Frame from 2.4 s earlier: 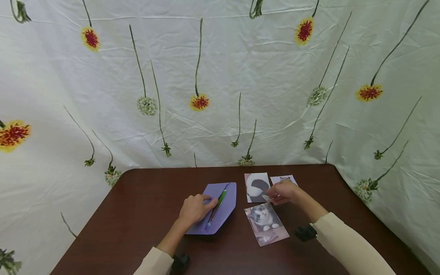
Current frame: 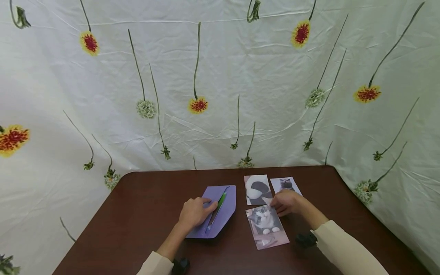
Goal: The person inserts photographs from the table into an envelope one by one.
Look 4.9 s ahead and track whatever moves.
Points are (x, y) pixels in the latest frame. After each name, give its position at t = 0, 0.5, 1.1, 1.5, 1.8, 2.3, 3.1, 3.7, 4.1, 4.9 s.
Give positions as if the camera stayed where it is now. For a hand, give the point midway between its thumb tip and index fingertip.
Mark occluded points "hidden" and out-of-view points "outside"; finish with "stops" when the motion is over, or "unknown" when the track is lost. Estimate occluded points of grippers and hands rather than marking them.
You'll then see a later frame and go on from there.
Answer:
pink photo of gray and white kitten: (267, 226) (267, 226) (264, 221) (259, 217) (255, 209) (245, 202) (231, 207) (225, 206) (222, 207) (220, 207)
right hand: (261, 205) (262, 207) (259, 200) (256, 196) (254, 190) (248, 186) (235, 191) (227, 190) (223, 191) (221, 193)

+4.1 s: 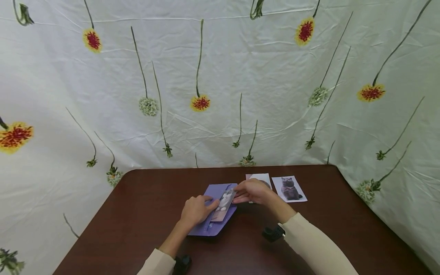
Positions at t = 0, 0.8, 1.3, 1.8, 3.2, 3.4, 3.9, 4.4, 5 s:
right hand: (225, 189) (223, 192) (219, 193) (217, 196) (230, 189) (240, 184) (270, 171) (285, 165) (291, 172)

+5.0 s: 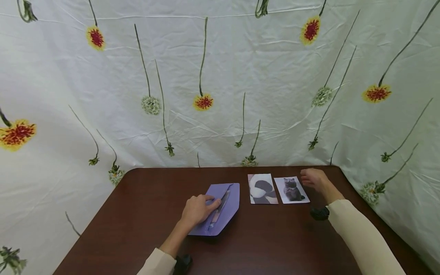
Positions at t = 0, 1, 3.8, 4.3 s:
purple envelope: (215, 209) (215, 210) (221, 225) (221, 225)
white photo of dark gray cat: (291, 190) (291, 190) (297, 199) (295, 199)
left hand: (209, 200) (209, 200) (213, 214) (213, 214)
right hand: (293, 173) (289, 177) (298, 187) (297, 184)

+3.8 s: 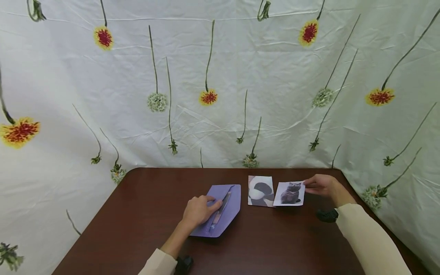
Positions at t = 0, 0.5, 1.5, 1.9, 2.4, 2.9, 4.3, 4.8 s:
white photo of dark gray cat: (289, 193) (287, 192) (256, 195) (243, 204) (233, 208) (226, 207) (219, 209) (220, 209)
right hand: (294, 184) (292, 181) (262, 181) (250, 188) (241, 193) (230, 191) (218, 194) (229, 184)

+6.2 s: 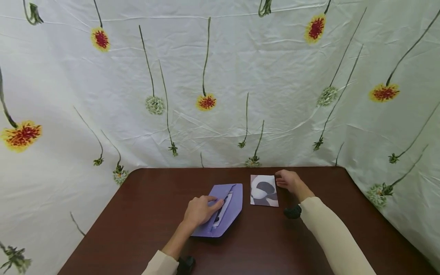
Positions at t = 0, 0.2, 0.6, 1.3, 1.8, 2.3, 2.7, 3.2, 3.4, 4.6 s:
photo of curled black and white cat: (264, 190) (264, 190) (262, 190) (260, 192) (261, 192) (265, 195) (264, 194) (258, 187) (251, 191) (230, 204)
right hand: (268, 174) (267, 175) (265, 176) (263, 180) (265, 178) (269, 179) (269, 178) (266, 174) (259, 177) (237, 190)

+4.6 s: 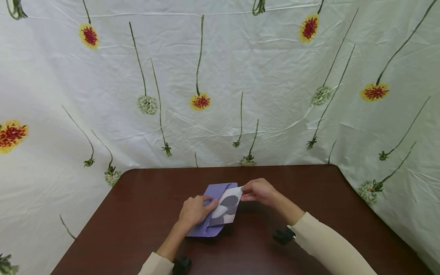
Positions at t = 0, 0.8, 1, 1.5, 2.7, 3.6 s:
purple envelope: (211, 210) (212, 210) (211, 210) (212, 211) (212, 213) (224, 206)
photo of curled black and white cat: (226, 206) (219, 206) (217, 208) (218, 212) (223, 211) (223, 211)
left hand: (206, 199) (207, 199) (207, 199) (207, 199) (206, 201) (216, 195)
right hand: (232, 190) (221, 191) (218, 192) (216, 192) (225, 193) (253, 195)

